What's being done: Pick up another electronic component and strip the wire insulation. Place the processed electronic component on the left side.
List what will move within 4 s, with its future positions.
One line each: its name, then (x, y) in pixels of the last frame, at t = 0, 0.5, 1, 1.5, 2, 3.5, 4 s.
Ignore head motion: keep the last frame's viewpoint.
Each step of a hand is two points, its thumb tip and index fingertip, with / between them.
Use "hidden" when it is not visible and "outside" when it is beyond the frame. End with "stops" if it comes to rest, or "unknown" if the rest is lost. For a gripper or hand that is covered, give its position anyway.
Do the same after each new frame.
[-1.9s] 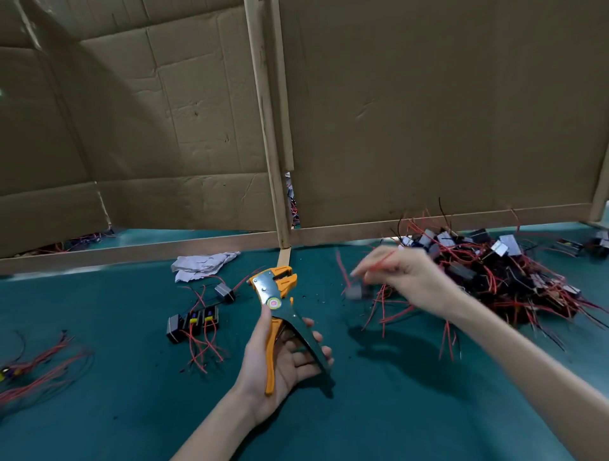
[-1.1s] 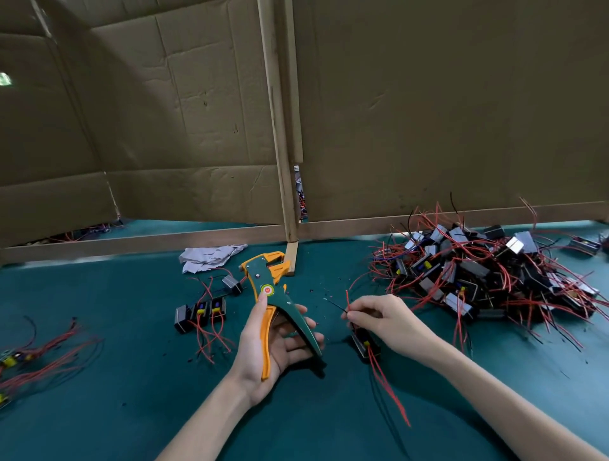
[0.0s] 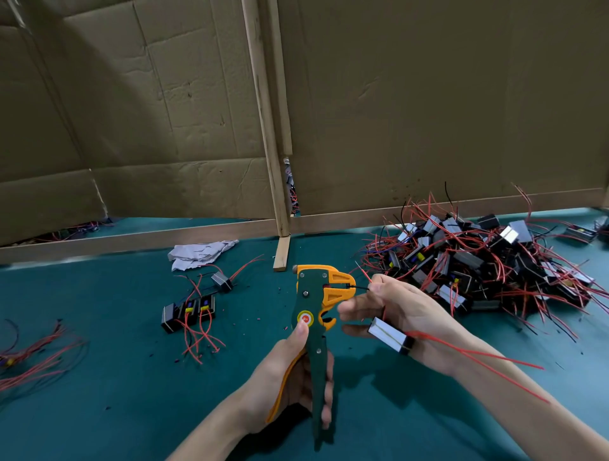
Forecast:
green and orange wire stripper: (308, 329) (303, 320) (319, 336) (316, 331) (303, 331) (266, 308) (266, 306)
black component with red wires: (391, 336) (401, 341) (403, 342) (401, 341) (293, 310) (219, 335) (219, 335)
black component with red wires: hidden hidden hidden hidden hidden (344, 312) (353, 325)
left hand: (307, 315)/(332, 371) (297, 318)/(343, 353) (316, 333)/(345, 378) (327, 336)/(329, 386) (300, 300)/(335, 333) (275, 294)/(309, 316) (272, 295)/(306, 313)
right hand: (366, 286)/(378, 302) (377, 291)/(403, 310) (375, 300)/(382, 314) (371, 297)/(398, 308) (268, 255)/(271, 272) (366, 324)/(357, 322) (328, 327)/(326, 313)

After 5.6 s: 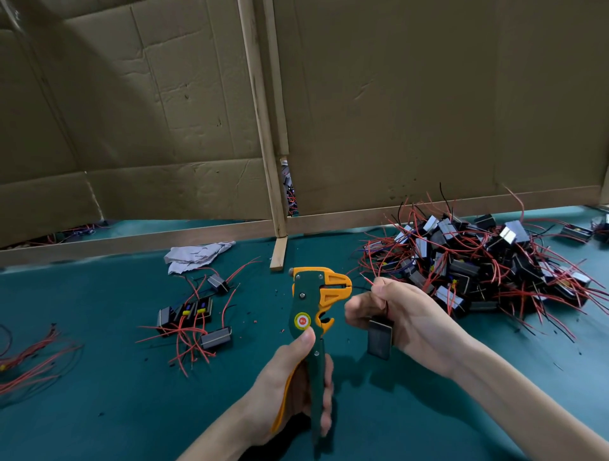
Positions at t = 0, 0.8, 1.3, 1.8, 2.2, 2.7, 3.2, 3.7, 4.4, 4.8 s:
green and orange wire stripper: (306, 330) hidden hidden (314, 335) (308, 321) (303, 337) (281, 311) (224, 290) (285, 310) (306, 326)
black component with red wires: (380, 338) (394, 350) (401, 352) (408, 352) (387, 322) (190, 275) (178, 311) stops
black component with red wires: (385, 298) (385, 298) (385, 298) (385, 298) (385, 298) (385, 298) (385, 298) (374, 313) (377, 325) (373, 331)
right hand: (370, 290)/(382, 305) (373, 305)/(384, 322) (372, 301)/(388, 319) (375, 302)/(391, 317) (374, 270)/(381, 292) (192, 257)/(188, 267) (397, 267)/(378, 275) (366, 304)/(367, 309) (361, 294)/(355, 305) (367, 289)/(376, 300)

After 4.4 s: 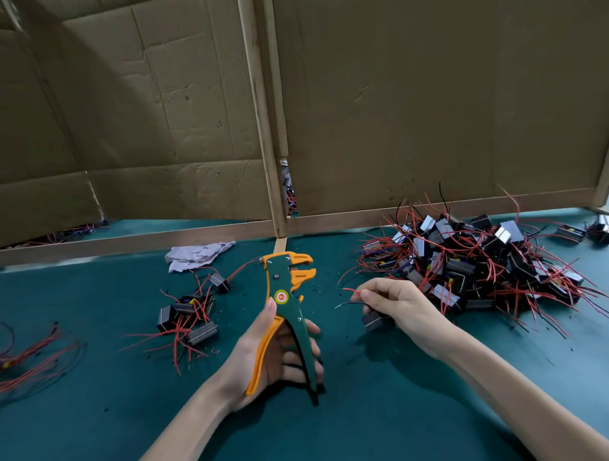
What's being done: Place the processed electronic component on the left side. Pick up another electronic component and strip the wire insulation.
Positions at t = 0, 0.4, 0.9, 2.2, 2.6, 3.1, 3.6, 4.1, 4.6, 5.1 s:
green and orange wire stripper: (285, 308) (306, 324) (312, 329) hidden (307, 329) (304, 321) (299, 313) (307, 342) (292, 311) (290, 310)
black component with red wires: (375, 321) (371, 328) (387, 333) (387, 318) (385, 322) (383, 319) (251, 268) (232, 302) stops
left hand: (277, 303)/(320, 336) (298, 316)/(339, 353) (301, 319)/(341, 362) unknown
right hand: (359, 293)/(354, 303) (365, 288)/(375, 298) (361, 288)/(371, 303) (365, 279)/(375, 297) (365, 279)/(375, 292) (368, 275)/(374, 292) (232, 224)/(238, 240) (253, 273)/(232, 264) (412, 293)/(413, 294) (408, 206)/(407, 208)

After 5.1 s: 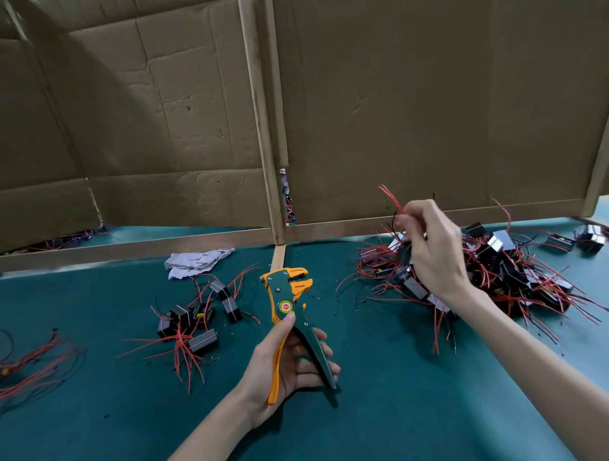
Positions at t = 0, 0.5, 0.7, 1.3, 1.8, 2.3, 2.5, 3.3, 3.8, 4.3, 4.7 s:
green and orange wire stripper: (290, 317) (275, 311) (270, 309) (272, 309) (273, 313) (295, 314) (295, 317) (323, 328) (315, 327) (312, 336) (313, 339)
black component with red wires: (404, 255) (366, 326) (367, 325) (364, 329) (365, 332) (381, 334) (373, 337) (363, 345) (377, 342) (387, 341) (392, 340)
left hand: (299, 316)/(328, 342) (290, 309)/(315, 327) (279, 309)/(310, 324) (258, 302)/(312, 326) (261, 305)/(306, 315) (284, 307)/(328, 322) (284, 310)/(327, 324) (306, 315)/(355, 358) (299, 321)/(345, 360) (295, 316)/(341, 356) (296, 322)/(337, 370)
right hand: (404, 216)/(403, 218) (383, 290)/(378, 278) (409, 276)/(415, 236) (350, 308)/(348, 321) (352, 308)/(359, 327) (367, 299)/(377, 315) (360, 297)/(371, 315) (336, 309)/(333, 329) (349, 306)/(366, 319) (370, 291)/(391, 314) (376, 291)/(392, 311)

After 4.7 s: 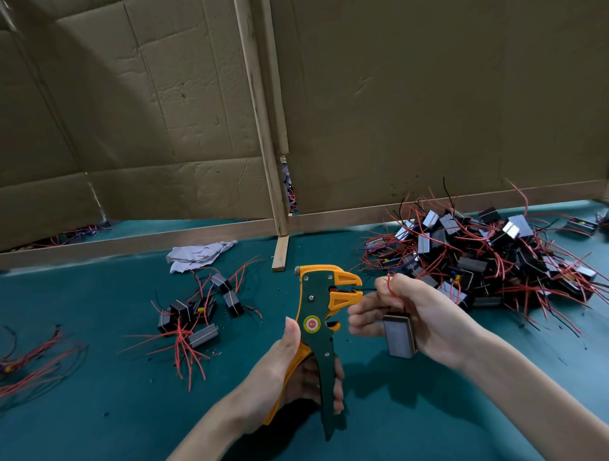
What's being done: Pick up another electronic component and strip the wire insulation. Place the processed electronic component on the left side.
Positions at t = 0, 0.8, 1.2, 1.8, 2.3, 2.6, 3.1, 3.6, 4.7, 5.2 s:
green and orange wire stripper: (315, 334) (312, 329) (316, 333) (304, 317) (307, 334) (301, 315) (295, 313) (295, 313) (296, 313) (275, 307)
black component with red wires: (400, 336) (397, 320) (397, 320) (400, 317) (203, 295) (203, 303) stops
black component with red wires: (375, 244) (375, 244) (375, 244) (375, 244) (375, 244) (375, 244) (375, 244) (372, 243) (360, 193) (357, 309)
left hand: (297, 316)/(341, 366) (300, 319)/(349, 364) (307, 322)/(348, 370) (285, 305)/(343, 351) (297, 307)/(341, 335) (288, 303)/(335, 346) (282, 299)/(335, 342) (282, 299)/(333, 342) (284, 299)/(335, 340) (270, 297)/(318, 325)
right hand: (381, 283)/(399, 305) (377, 268)/(389, 284) (377, 267)/(392, 281) (379, 257)/(380, 280) (179, 248)/(208, 244) (263, 258)/(268, 258) (386, 259)/(386, 259) (381, 247)/(374, 237) (349, 198)/(354, 191) (356, 325)/(363, 297)

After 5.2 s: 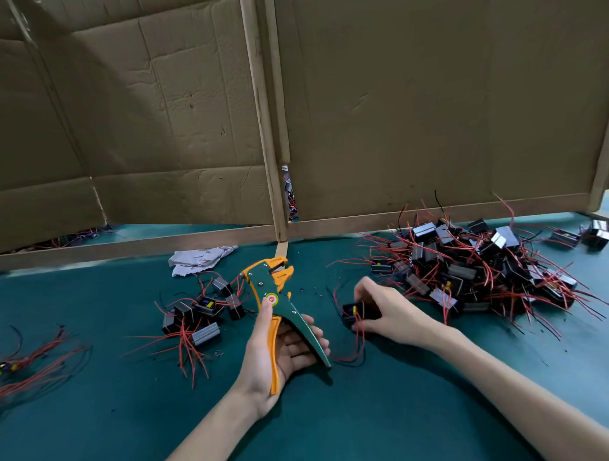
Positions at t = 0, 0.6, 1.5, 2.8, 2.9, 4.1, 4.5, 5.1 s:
green and orange wire stripper: (277, 309) (274, 308) (312, 325) (301, 321) (296, 319) (306, 329) (305, 321) (299, 319)
black component with red wires: (354, 312) (360, 321) (375, 334) (374, 343) (375, 336) (381, 338) (381, 309) (179, 297)
left hand: (273, 299)/(317, 327) (270, 296)/(310, 323) (300, 316)/(349, 362) (285, 312)/(341, 352) (283, 310)/(340, 347) (295, 318)/(330, 382) (290, 310)/(345, 353) (286, 307)/(339, 347)
right hand: (353, 328)/(360, 301) (345, 302)/(343, 306) (366, 281)/(369, 299) (357, 291)/(354, 301) (362, 288)/(347, 301) (364, 284)/(376, 302) (372, 261)/(372, 285) (223, 275)/(226, 258)

